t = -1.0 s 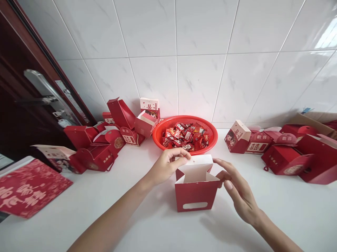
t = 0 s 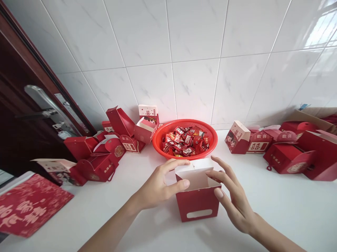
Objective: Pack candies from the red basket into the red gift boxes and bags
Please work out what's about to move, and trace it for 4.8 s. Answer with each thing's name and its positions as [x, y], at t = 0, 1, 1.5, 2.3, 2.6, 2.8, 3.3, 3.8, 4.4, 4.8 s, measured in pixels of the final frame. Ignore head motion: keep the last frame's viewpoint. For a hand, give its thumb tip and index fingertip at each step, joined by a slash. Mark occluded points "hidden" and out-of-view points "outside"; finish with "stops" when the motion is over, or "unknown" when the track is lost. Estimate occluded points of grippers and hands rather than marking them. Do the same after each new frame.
red gift box with oval window: [197, 195] [186, 179] stops
bunch of red candy packets: hidden hidden hidden [190, 126] [198, 125] [200, 126] [200, 126] [200, 127] [198, 128] [202, 127]
left hand: [189, 181]/[190, 162] [175, 131]/[178, 131] [177, 143]/[180, 136] [187, 130]/[189, 124] [185, 137]/[186, 135] [186, 142]/[187, 135] [186, 122]/[184, 124] [189, 126]/[187, 125] [190, 127]/[191, 129] [188, 129]/[185, 133]
right hand: [215, 186]/[205, 176] [208, 168]/[208, 176] [201, 174]/[200, 181] [187, 129]/[190, 129] [194, 125]/[197, 126] [197, 122]/[198, 125] unknown

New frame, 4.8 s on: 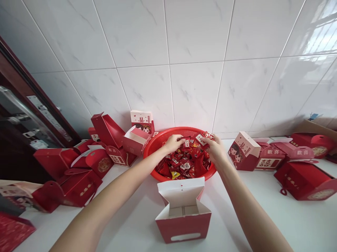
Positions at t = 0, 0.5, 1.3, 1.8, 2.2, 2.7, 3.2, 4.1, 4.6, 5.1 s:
left hand: [187, 139]/[184, 144] [189, 138]/[186, 146] [197, 149]/[195, 144] [192, 135]/[188, 134] [193, 135]/[189, 136] [176, 137]/[174, 138] [178, 144]/[175, 141] [175, 137]/[171, 139] [174, 157]/[171, 148] [185, 142]/[182, 137]

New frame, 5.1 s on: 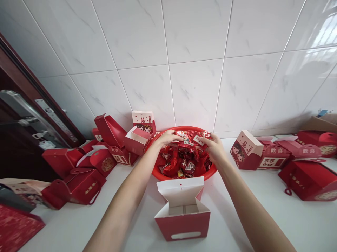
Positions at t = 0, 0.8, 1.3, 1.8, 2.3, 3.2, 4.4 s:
left hand: [185, 141]/[182, 136] [183, 136]/[182, 135] [182, 139]/[181, 138] [184, 134]/[180, 134] [184, 134]/[181, 132] [180, 134]/[178, 133] [188, 135]/[185, 133]

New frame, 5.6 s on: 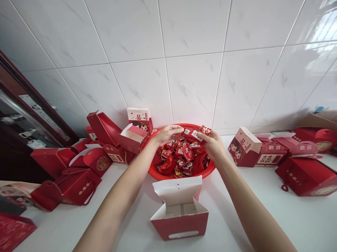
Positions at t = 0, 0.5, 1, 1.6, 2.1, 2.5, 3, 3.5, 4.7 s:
bunch of red candy packets: [200, 134] [199, 134] [197, 134] [197, 134] [203, 131] [203, 130] [204, 131] [200, 132] [191, 137]
left hand: [185, 131]/[184, 132] [187, 134]/[186, 135] [189, 135]/[187, 135] [189, 136]/[186, 136] [184, 147]/[185, 147] [185, 150]/[186, 144] [185, 134]/[179, 136] [186, 128]/[183, 127] [188, 127]/[186, 131]
right hand: [196, 132]/[199, 130] [195, 130]/[199, 131] [197, 126]/[197, 132] [193, 135]/[196, 132] [200, 131]/[207, 132] [201, 131]/[208, 132] [202, 132]/[207, 131] [198, 134]/[202, 133] [189, 139]/[191, 137]

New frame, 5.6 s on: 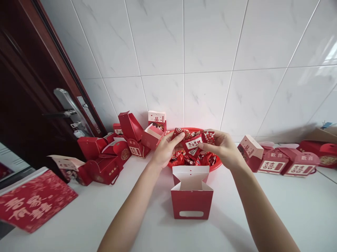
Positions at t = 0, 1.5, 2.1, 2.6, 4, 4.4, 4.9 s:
bunch of red candy packets: [196, 141] [200, 136] [198, 138] [194, 140] [198, 140] [201, 137] [197, 136]
left hand: [187, 132]/[189, 135] [193, 148]/[187, 136] [189, 136]/[191, 140] [189, 139]/[194, 143] [186, 134]/[189, 144] [188, 136]/[189, 145] [181, 134]/[174, 150]
right hand: [198, 144]/[196, 139] [197, 135]/[200, 133] [198, 137]/[199, 135] [191, 138]/[193, 137] [199, 136]/[201, 134] [203, 132]/[206, 132] [198, 133]/[201, 132]

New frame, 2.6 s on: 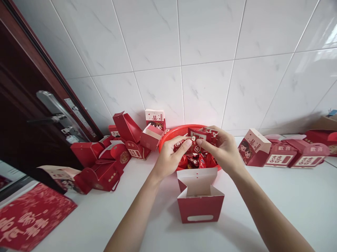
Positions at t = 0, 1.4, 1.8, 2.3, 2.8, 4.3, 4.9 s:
red gift box with oval window: [200, 199] [200, 199] [200, 199] [200, 199] [200, 199] [200, 199] [206, 208]
bunch of red candy packets: [199, 140] [203, 140] [207, 136] [203, 136] [201, 136] [213, 144] [210, 175]
left hand: [194, 140]/[198, 142] [190, 134]/[194, 145] [192, 136]/[193, 146] [184, 134]/[177, 152] [185, 134]/[184, 146] [190, 169]/[189, 177] [199, 210]/[205, 183]
right hand: [196, 139]/[197, 137] [205, 135]/[207, 132] [208, 131]/[212, 130] [203, 132]/[206, 131] [202, 135]/[203, 130] [218, 139]/[219, 131] [212, 174]/[202, 168]

